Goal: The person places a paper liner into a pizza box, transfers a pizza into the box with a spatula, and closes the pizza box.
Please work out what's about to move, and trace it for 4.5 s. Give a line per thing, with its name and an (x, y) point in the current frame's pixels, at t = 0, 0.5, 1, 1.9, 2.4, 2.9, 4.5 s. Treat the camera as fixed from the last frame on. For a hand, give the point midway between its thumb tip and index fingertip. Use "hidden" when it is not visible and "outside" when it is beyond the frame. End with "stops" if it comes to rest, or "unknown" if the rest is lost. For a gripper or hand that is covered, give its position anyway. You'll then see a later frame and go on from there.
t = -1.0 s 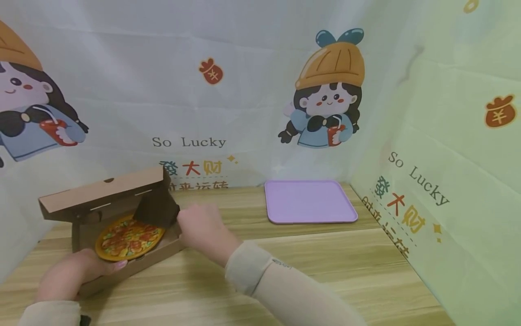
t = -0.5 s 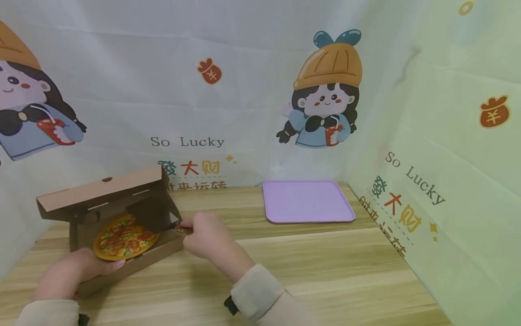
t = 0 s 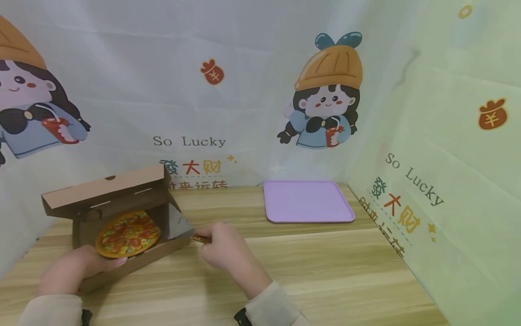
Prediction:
metal spatula with wooden handle: (178, 227) (209, 217) (233, 207) (271, 202) (282, 202) (297, 202) (328, 201)
right hand: (201, 236) (228, 226) (247, 219) (276, 214) (286, 215) (300, 214) (325, 213)

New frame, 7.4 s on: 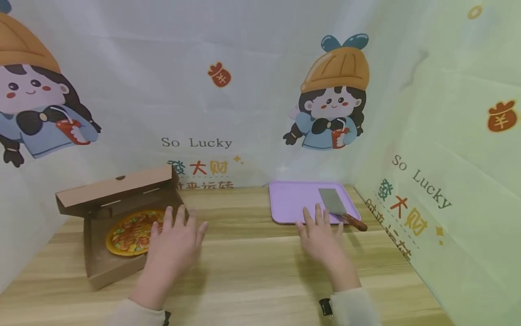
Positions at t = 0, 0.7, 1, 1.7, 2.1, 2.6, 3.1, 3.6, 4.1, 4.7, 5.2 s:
cardboard pizza box: (130, 225) (130, 225) (130, 225) (130, 225) (130, 225) (130, 225) (130, 225) (132, 225) (133, 227) (138, 228) (149, 231)
toy pizza: (137, 232) (137, 232) (137, 232) (137, 232) (137, 232) (137, 232) (137, 232) (137, 232) (142, 235) (147, 235) (157, 238)
left hand: (200, 212) (225, 224) (227, 229) (227, 230) (227, 230) (214, 235) (162, 243) (130, 262) (129, 269) (134, 274) (143, 287)

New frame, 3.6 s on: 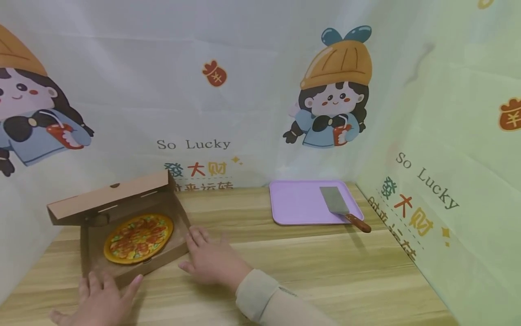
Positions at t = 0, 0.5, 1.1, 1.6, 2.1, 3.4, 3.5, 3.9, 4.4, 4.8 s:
cardboard pizza box: (129, 233) (130, 235) (136, 235) (147, 238) (155, 240) (190, 239) (193, 239) (208, 239) (220, 238) (227, 238)
toy pizza: (138, 239) (139, 242) (145, 242) (155, 246) (163, 249) (195, 250) (198, 250) (209, 250) (222, 250) (228, 252)
left hand: (129, 269) (128, 277) (133, 281) (142, 295) (152, 300) (175, 295) (176, 291) (185, 284) (194, 282) (199, 282)
right hand: (183, 242) (183, 246) (186, 249) (198, 253) (211, 258) (238, 265) (240, 266) (251, 270) (260, 270) (264, 267)

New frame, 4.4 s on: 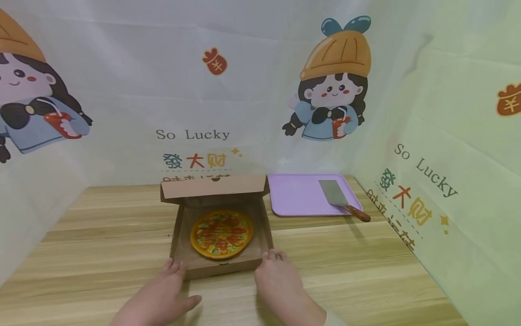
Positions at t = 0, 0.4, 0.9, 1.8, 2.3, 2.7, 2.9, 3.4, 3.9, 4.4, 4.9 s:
cardboard pizza box: (220, 227) (227, 228) (227, 228) (227, 229) (226, 230) (227, 231) stops
left hand: (192, 272) (198, 272) (198, 271) (173, 177) (175, 180) (176, 185) (173, 194) (177, 211) (186, 234) (190, 244) (190, 249)
right hand: (259, 260) (264, 257) (264, 259) (272, 178) (267, 182) (267, 188) (268, 194) (268, 211) (263, 225) (263, 237) (262, 239)

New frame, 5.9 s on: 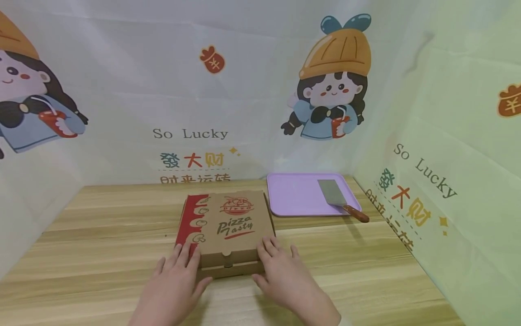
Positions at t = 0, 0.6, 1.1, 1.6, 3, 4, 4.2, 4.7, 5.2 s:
left hand: (204, 257) (206, 259) (207, 261) (208, 263) (207, 267) (206, 267) (207, 267) (206, 268) (205, 274)
right hand: (250, 253) (249, 256) (249, 258) (249, 260) stops

